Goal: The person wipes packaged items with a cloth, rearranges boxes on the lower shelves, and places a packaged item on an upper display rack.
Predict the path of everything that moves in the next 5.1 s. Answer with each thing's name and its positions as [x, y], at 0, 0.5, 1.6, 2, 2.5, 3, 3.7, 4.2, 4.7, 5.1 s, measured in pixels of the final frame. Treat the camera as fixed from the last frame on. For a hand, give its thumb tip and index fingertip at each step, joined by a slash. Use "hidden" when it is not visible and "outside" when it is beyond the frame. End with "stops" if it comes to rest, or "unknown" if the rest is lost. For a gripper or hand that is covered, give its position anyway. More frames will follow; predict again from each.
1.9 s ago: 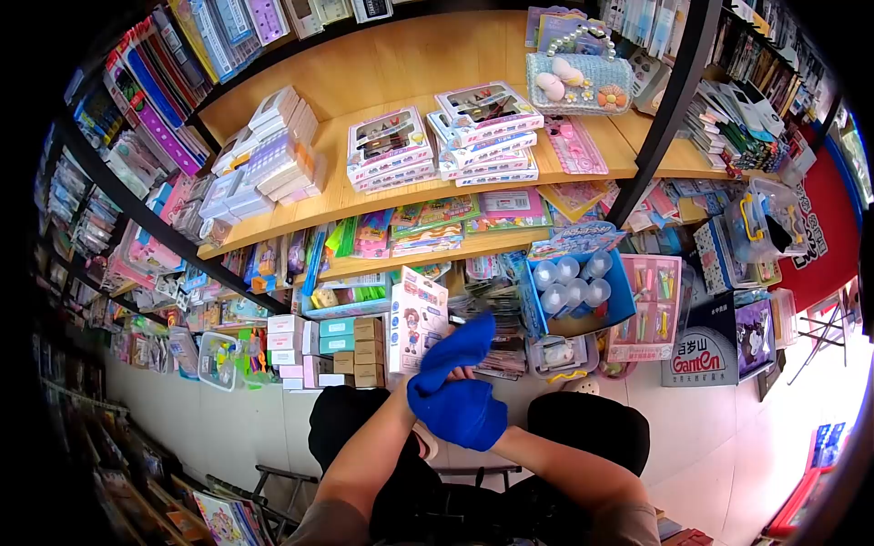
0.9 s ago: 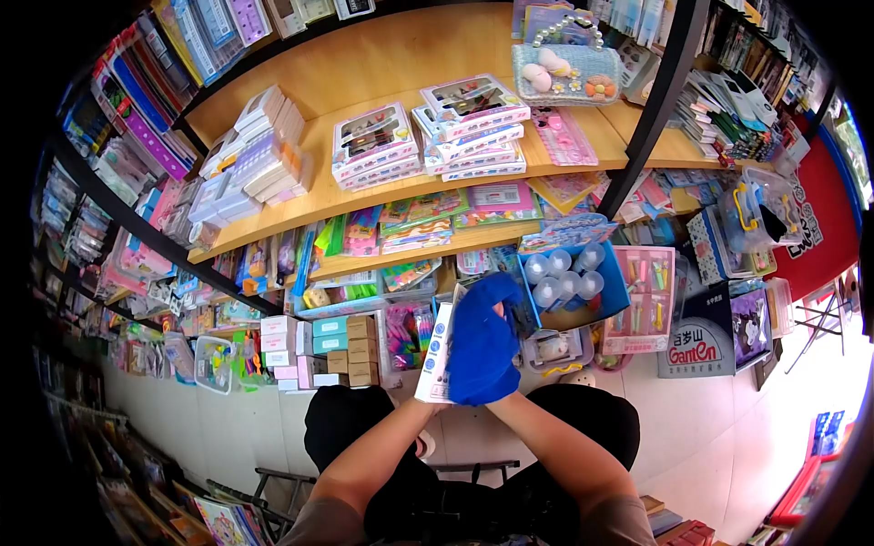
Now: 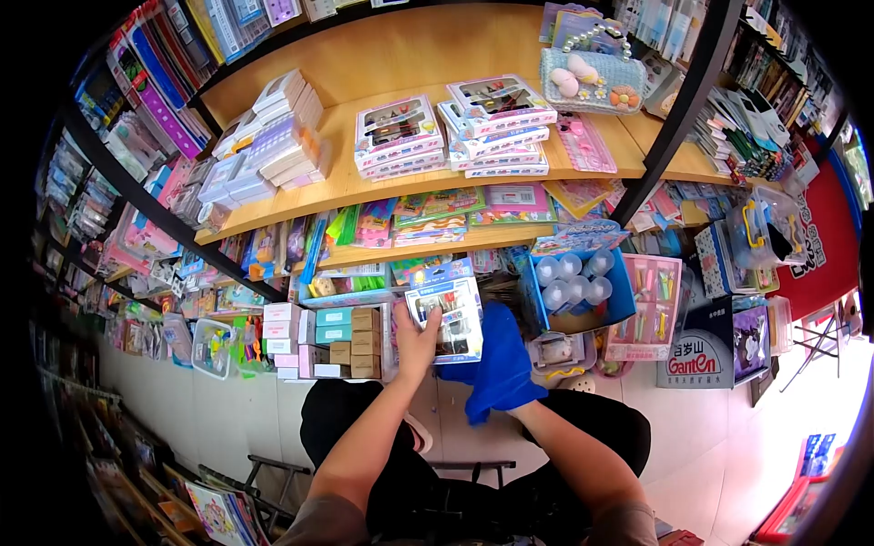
blue cloth: [503, 366] [534, 341] [470, 352] [526, 326] [484, 363] [516, 347] [505, 352] [518, 368] [488, 407] [504, 406]
blue and white window box: [448, 315] [477, 338] [431, 294] [457, 315] [447, 297] [467, 340] [461, 349] [459, 316] [555, 292] [553, 295]
left hand: [437, 309]/[422, 303] [457, 328]/[454, 316] [427, 309]/[461, 307] [428, 314]/[447, 307] [456, 325]/[433, 300] [471, 347]/[469, 318] [473, 359]/[474, 333] [446, 332]/[436, 305] [544, 291]/[535, 285] [537, 285]/[518, 285]
right hand: [476, 344]/[487, 313] [519, 315]/[506, 313] [446, 362]/[443, 333] [504, 318]/[509, 292] [458, 344]/[468, 326] [485, 346]/[483, 329] [487, 344]/[479, 320] [503, 354]/[505, 343] [459, 407]/[450, 392] [474, 408]/[461, 385]

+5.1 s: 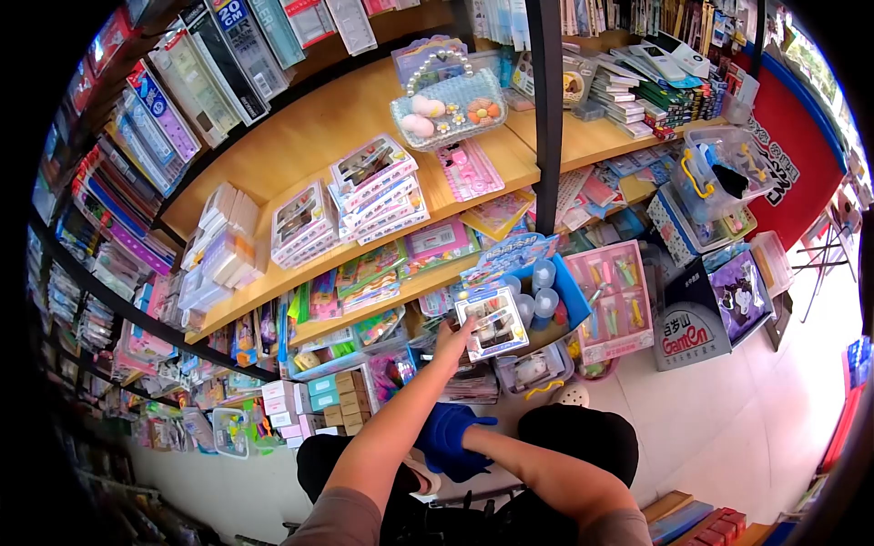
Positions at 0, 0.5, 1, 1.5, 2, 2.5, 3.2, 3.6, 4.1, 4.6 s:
blue cloth: [451, 438] [439, 438] [441, 432] [422, 389] [395, 416] [406, 383] [418, 375] [425, 376] [414, 393] [405, 406]
pink and white window box: [300, 216] [300, 216] [297, 218] [295, 324] [364, 358] [380, 387] [385, 390] [388, 380] [384, 380] [392, 378]
left hand: [472, 317]/[460, 320] [307, 277]/[301, 290] [275, 242]/[279, 250] [274, 362]/[269, 342] [339, 386]/[376, 377] [395, 411]/[387, 381] [385, 408]/[383, 396] [384, 405]/[382, 389] [378, 413]/[373, 382] [384, 413]/[382, 385]
right hand: [418, 444]/[408, 425] [411, 437]/[413, 436] [415, 431]/[411, 426] [392, 390]/[389, 363] [373, 426]/[364, 403] [385, 379]/[384, 360] [392, 368]/[396, 355] [395, 372]/[392, 352] [396, 375]/[402, 373] [377, 393]/[385, 388]

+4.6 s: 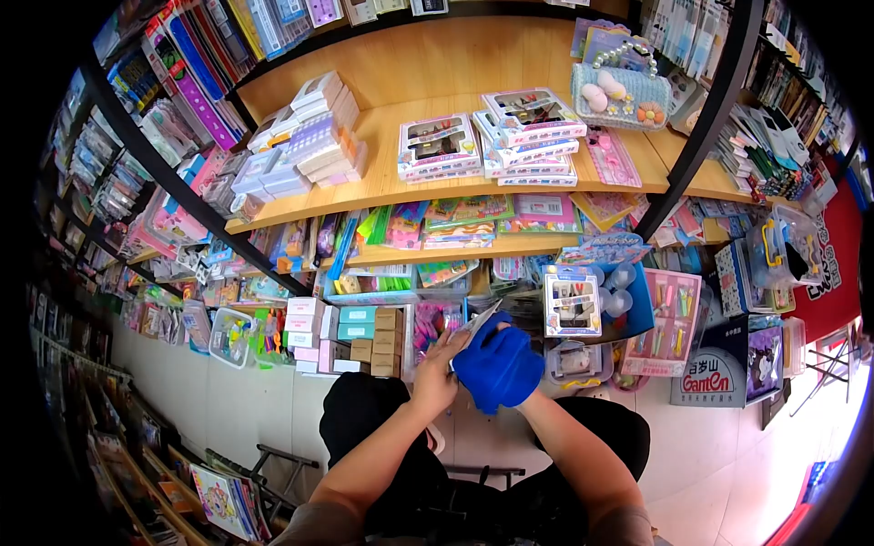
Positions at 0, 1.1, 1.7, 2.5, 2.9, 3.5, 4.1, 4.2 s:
blue cloth: [498, 366] [541, 340] [523, 339] [520, 354] [521, 365] [484, 407] [502, 403] [495, 408]
pink and white window box: [475, 332] [477, 341] [470, 358] [459, 382] [475, 355] [435, 340] [473, 361] [470, 359]
left hand: [455, 366]/[468, 337] [465, 367]/[467, 349] [467, 372]/[470, 359] [444, 379]/[452, 363] [464, 345]/[458, 333] [426, 325]/[444, 325] [458, 338]/[459, 328] [454, 335]/[460, 333]
right hand: [473, 346]/[481, 342] [518, 321]/[525, 317] [496, 322]/[492, 314] [504, 358]/[510, 344] [489, 346]/[483, 319] [445, 409]/[458, 360] [466, 379]/[474, 350] [462, 383]/[467, 357]

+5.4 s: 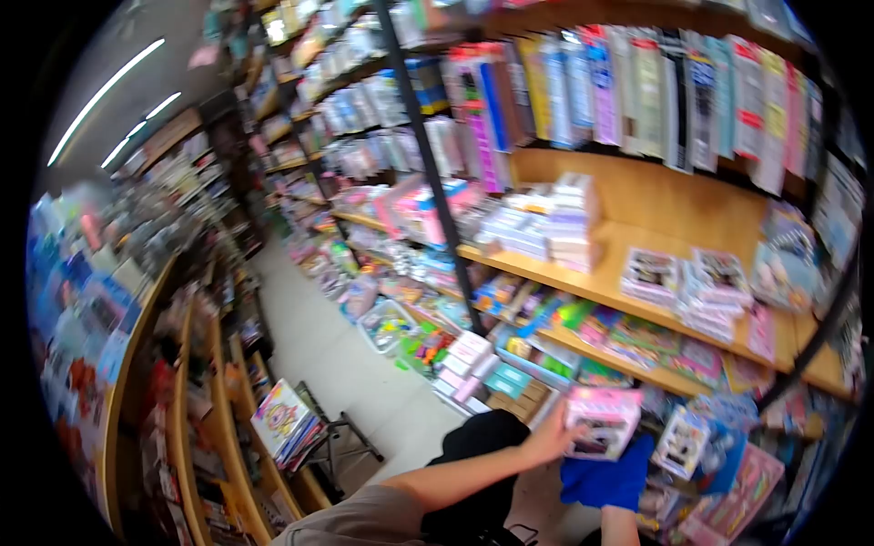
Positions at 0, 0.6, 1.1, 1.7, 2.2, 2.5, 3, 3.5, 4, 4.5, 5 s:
blue cloth: [608, 478] [583, 483] [566, 486] [587, 500] [586, 492] [584, 484] [604, 478] [624, 456] [615, 451] [626, 445] [633, 448]
pink and white window box: [601, 422] [595, 411] [645, 420] [683, 440] stops
pink and white window box: [651, 272] [651, 272] [651, 272] [651, 272] [651, 272] [651, 272] [647, 280] [605, 419] [619, 403] [598, 426] [593, 429]
left hand: [585, 429]/[577, 398] [577, 427]/[575, 388] [639, 409]/[633, 400] [679, 433]/[671, 417] [671, 430]/[670, 420] [653, 322]/[640, 310] [621, 286]/[619, 280] [583, 425]/[595, 408] [603, 405]/[613, 414] [606, 442]/[616, 423] [594, 430]/[603, 416]
right hand: [614, 420]/[614, 403] [557, 398]/[564, 380] [544, 471]/[548, 453] [559, 485]/[571, 461] [572, 471]/[578, 456] [589, 456]/[579, 457] [610, 442]/[600, 454] [625, 423]/[623, 416] [582, 445]/[606, 428] [607, 430]/[624, 415] [624, 430]/[628, 419]

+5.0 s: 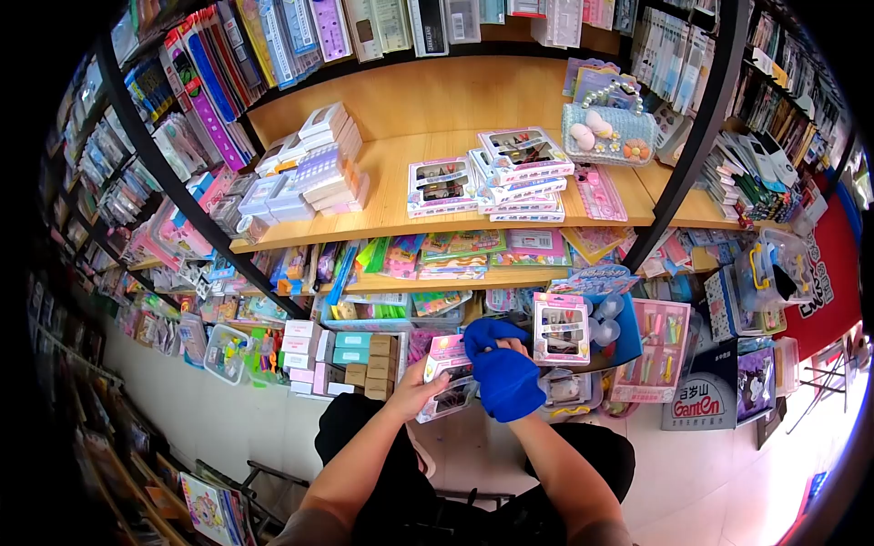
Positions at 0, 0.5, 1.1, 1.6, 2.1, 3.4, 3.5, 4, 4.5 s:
blue cloth: [505, 373] [489, 376] [505, 376] [493, 381] [512, 379] [505, 378] [499, 383] [475, 399] [474, 383]
pink and white window box: [448, 375] [440, 379] [435, 367] [445, 385] [458, 378] [446, 371] [434, 361] [438, 352] [425, 352]
left hand: [448, 376]/[451, 355] [451, 386]/[455, 366] [424, 367]/[425, 348] [455, 388]/[456, 373] [443, 365]/[447, 351] [423, 348]/[457, 342] [396, 336]/[449, 327] [404, 337]/[439, 323] [411, 340]/[444, 334]
right hand: [482, 359]/[481, 345] [468, 370]/[465, 353] [484, 359]/[484, 340] [471, 371]/[464, 360] [483, 359]/[486, 332] [489, 346]/[493, 338] [485, 350]/[484, 347] [478, 351]/[452, 348] [448, 385]/[452, 364]

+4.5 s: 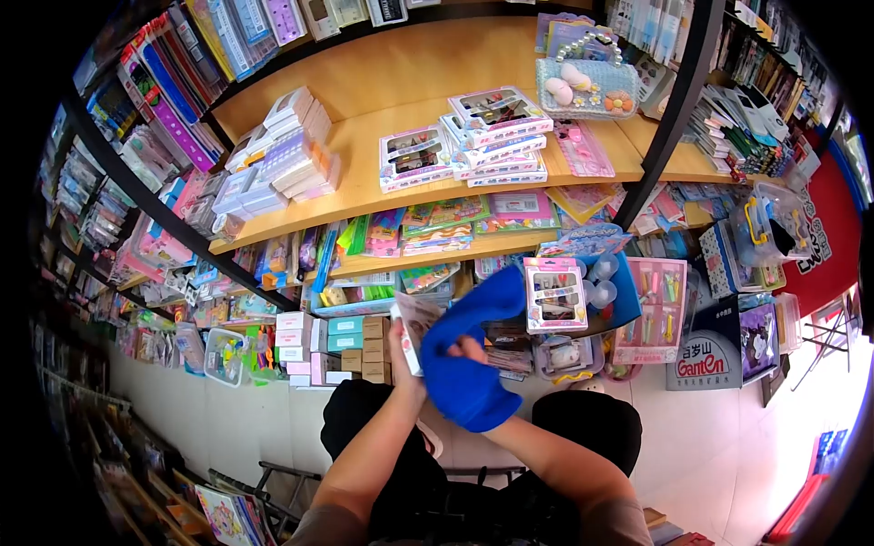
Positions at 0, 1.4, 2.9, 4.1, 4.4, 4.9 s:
blue cloth: [467, 360] [517, 418] [493, 390] [489, 338] [462, 350] [495, 333]
pink and white window box: [414, 332] [566, 299] [558, 299] stops
pink and white window box: [415, 157] [415, 157] [398, 174] [427, 313] [423, 290] [447, 330]
left hand: [397, 321]/[431, 310] [601, 299]/[566, 254] [369, 220]/[371, 223] [399, 310]/[421, 300] [397, 307]/[428, 301] [426, 327]/[447, 316]
right hand: [440, 365]/[442, 342] [474, 416]/[462, 396] [461, 386]/[462, 371] [464, 321]/[471, 294] [432, 360]/[437, 329] [477, 307]/[482, 282]

